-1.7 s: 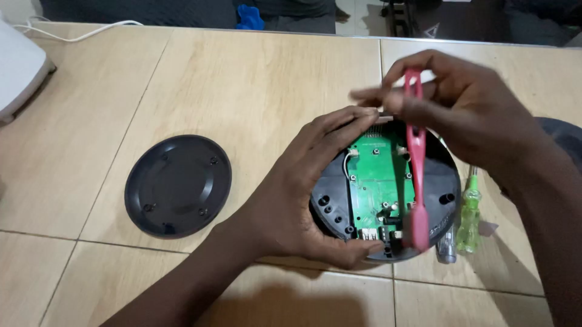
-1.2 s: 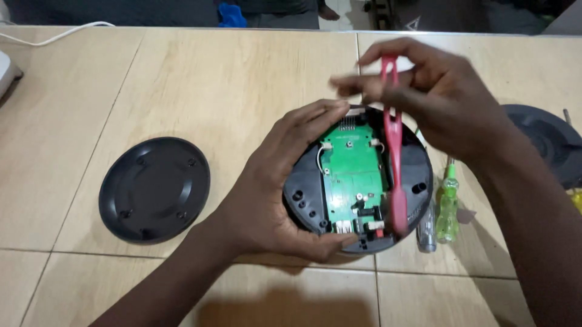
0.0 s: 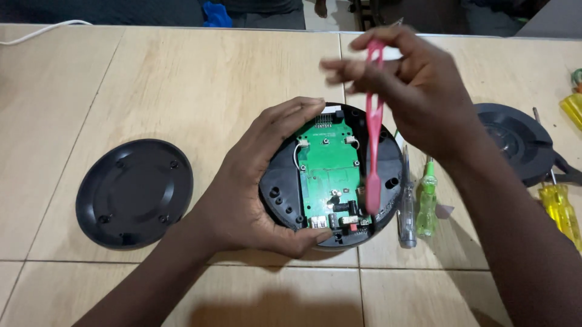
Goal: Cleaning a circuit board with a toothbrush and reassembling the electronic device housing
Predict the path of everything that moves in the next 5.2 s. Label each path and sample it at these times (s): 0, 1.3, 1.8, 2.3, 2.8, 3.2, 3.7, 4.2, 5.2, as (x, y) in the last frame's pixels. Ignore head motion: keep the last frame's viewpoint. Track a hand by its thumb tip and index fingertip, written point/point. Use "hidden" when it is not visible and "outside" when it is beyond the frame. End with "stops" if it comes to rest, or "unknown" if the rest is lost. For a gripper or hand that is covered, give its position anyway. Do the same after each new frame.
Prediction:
pink toothbrush: (374, 127) (388, 120) (386, 117) (365, 130) (364, 131) (388, 103) (340, 134) (363, 146) (404, 141)
left hand: (326, 236)/(318, 109) (327, 239)/(316, 107) (322, 243)/(300, 94) (323, 240)/(304, 94) (323, 237)/(307, 97) (324, 237)/(311, 100) (326, 244)/(308, 100) (320, 259)/(306, 112) (317, 268)/(305, 123)
right hand: (350, 70)/(352, 50) (378, 43)/(367, 56) (376, 63)/(357, 43) (351, 81)/(336, 54) (348, 79)/(333, 53) (394, 54)/(386, 42) (345, 88)/(332, 45) (338, 87)/(331, 47) (417, 110)/(402, 98)

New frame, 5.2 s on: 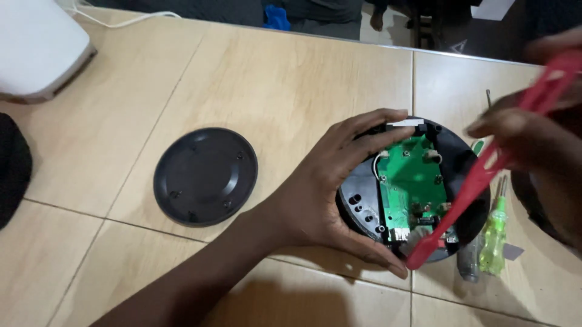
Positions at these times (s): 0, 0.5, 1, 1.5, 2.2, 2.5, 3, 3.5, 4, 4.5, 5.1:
pink toothbrush: (486, 166) (438, 161) (406, 183) (430, 180) (418, 194) (458, 179) (447, 181) (455, 159) (459, 159) (466, 147) (445, 151)
left hand: (392, 280)/(409, 132) (389, 269)/(417, 138) (389, 263)/(409, 129) (391, 266)/(414, 133) (404, 240)/(412, 129) (406, 250)/(415, 122) (424, 244)/(426, 124) (419, 249)/(411, 116) (420, 249)/(403, 98) (419, 250)/(405, 111) (416, 251)/(411, 113)
right hand: (507, 136)/(493, 121) (406, 142)/(425, 69) (390, 142)/(383, 87) (419, 104)/(409, 82) (408, 133)/(404, 109) (463, 97)/(446, 91) (438, 112)/(433, 108) (437, 93)/(412, 77) (450, 96)/(432, 74) (467, 87)/(468, 62) (450, 87)/(445, 60)

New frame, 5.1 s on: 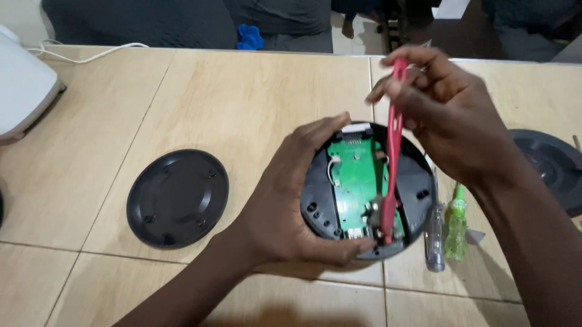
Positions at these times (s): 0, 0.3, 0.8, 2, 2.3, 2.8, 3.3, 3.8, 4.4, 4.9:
pink toothbrush: (394, 150) (397, 160) (391, 165) (402, 157) (397, 155) (402, 169) (412, 146) (416, 151) (429, 153) (419, 143)
left hand: (366, 247)/(346, 120) (367, 246)/(346, 121) (364, 254)/(348, 124) (361, 261)/(345, 119) (363, 248)/(346, 118) (360, 249)/(343, 117) (361, 241)/(342, 120) (374, 237)/(343, 123) (360, 249)/(340, 124) (358, 255)/(318, 100)
right hand: (387, 91)/(383, 67) (382, 106)/(371, 88) (377, 109)/(366, 85) (397, 106)/(411, 75) (389, 100)/(401, 80) (383, 117)/(368, 93) (410, 86)/(407, 77) (406, 92)/(397, 89) (428, 85)/(415, 83) (422, 80)/(410, 67)

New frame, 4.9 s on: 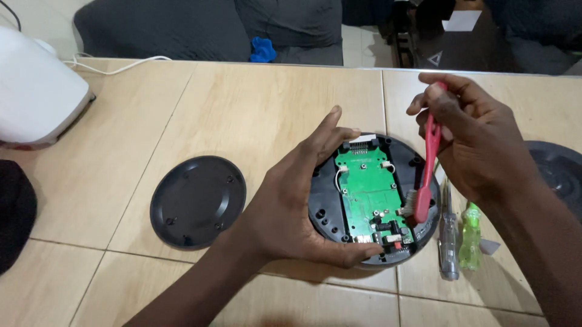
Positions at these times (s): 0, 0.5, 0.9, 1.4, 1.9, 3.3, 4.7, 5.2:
pink toothbrush: (431, 153) (420, 165) (423, 152) (446, 164) (433, 155) (416, 122) (432, 119) (440, 120)
left hand: (372, 257)/(335, 111) (371, 256)/(344, 118) (372, 253)/(346, 119) (369, 258)/(341, 122) (368, 255)/(342, 123) (368, 255)/(336, 125) stops
right hand: (433, 92)/(422, 80) (415, 100)/(400, 87) (421, 88)/(414, 89) (442, 93)/(435, 90) (434, 106)/(433, 86) (452, 87)/(477, 81) (473, 94)/(483, 88) (485, 83)/(504, 83)

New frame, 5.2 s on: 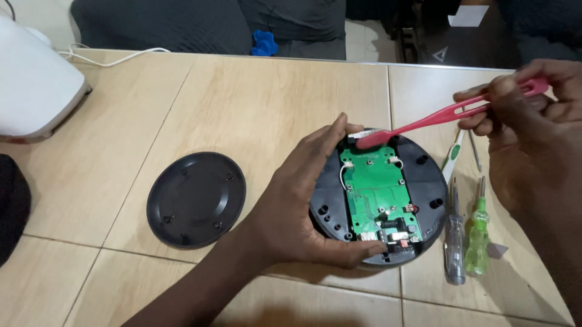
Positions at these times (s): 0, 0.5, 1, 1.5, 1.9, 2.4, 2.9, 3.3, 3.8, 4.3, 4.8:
pink toothbrush: (449, 114) (451, 117) (433, 132) (441, 160) (448, 170) (438, 177) stops
round black device housing with green circuit board: (378, 196) (385, 198) (382, 194) (373, 193) (369, 190) (364, 189) stops
left hand: (374, 254)/(341, 119) (376, 253)/(356, 132) (357, 272)/(337, 121) (373, 265)/(332, 127) (367, 253)/(332, 126) (338, 256)/(285, 146) (345, 278)/(281, 157) (343, 266)/(287, 162) (343, 265)/(290, 169) (352, 276)/(310, 160) (353, 260)/(350, 204)
right hand: (498, 76)/(518, 76) (488, 101)/(489, 107) (467, 125)/(476, 123) (426, 162)/(423, 153) (421, 145)/(423, 141) (519, 90)/(492, 121) (442, 136)/(404, 128) (391, 181)/(385, 132) (390, 183)/(386, 129) (384, 183)/(380, 123) (386, 183)/(377, 129)

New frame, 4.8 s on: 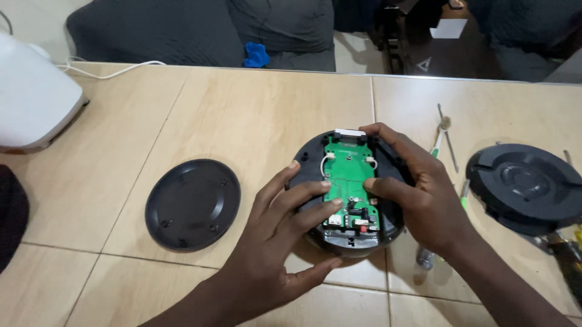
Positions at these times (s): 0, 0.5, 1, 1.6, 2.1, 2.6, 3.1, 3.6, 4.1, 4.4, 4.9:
left hand: (340, 257)/(336, 205) (332, 257)/(334, 208) (335, 257)/(334, 212) (336, 255)/(336, 202) (335, 256)/(328, 190) (327, 266)/(280, 164) (322, 261)/(286, 164) (378, 258)/(368, 180) (373, 205)/(374, 191) (376, 203)/(377, 197) (371, 204)/(373, 197)
right hand: (370, 186)/(360, 137) (364, 177)/(362, 134) (369, 177)/(361, 129) (368, 175)/(354, 133) (369, 174)/(355, 129) (395, 154)/(380, 122) (384, 219)/(375, 147) (385, 209)/(381, 202) (385, 206)/(384, 200) (388, 207)/(385, 199) (384, 209)/(390, 197)

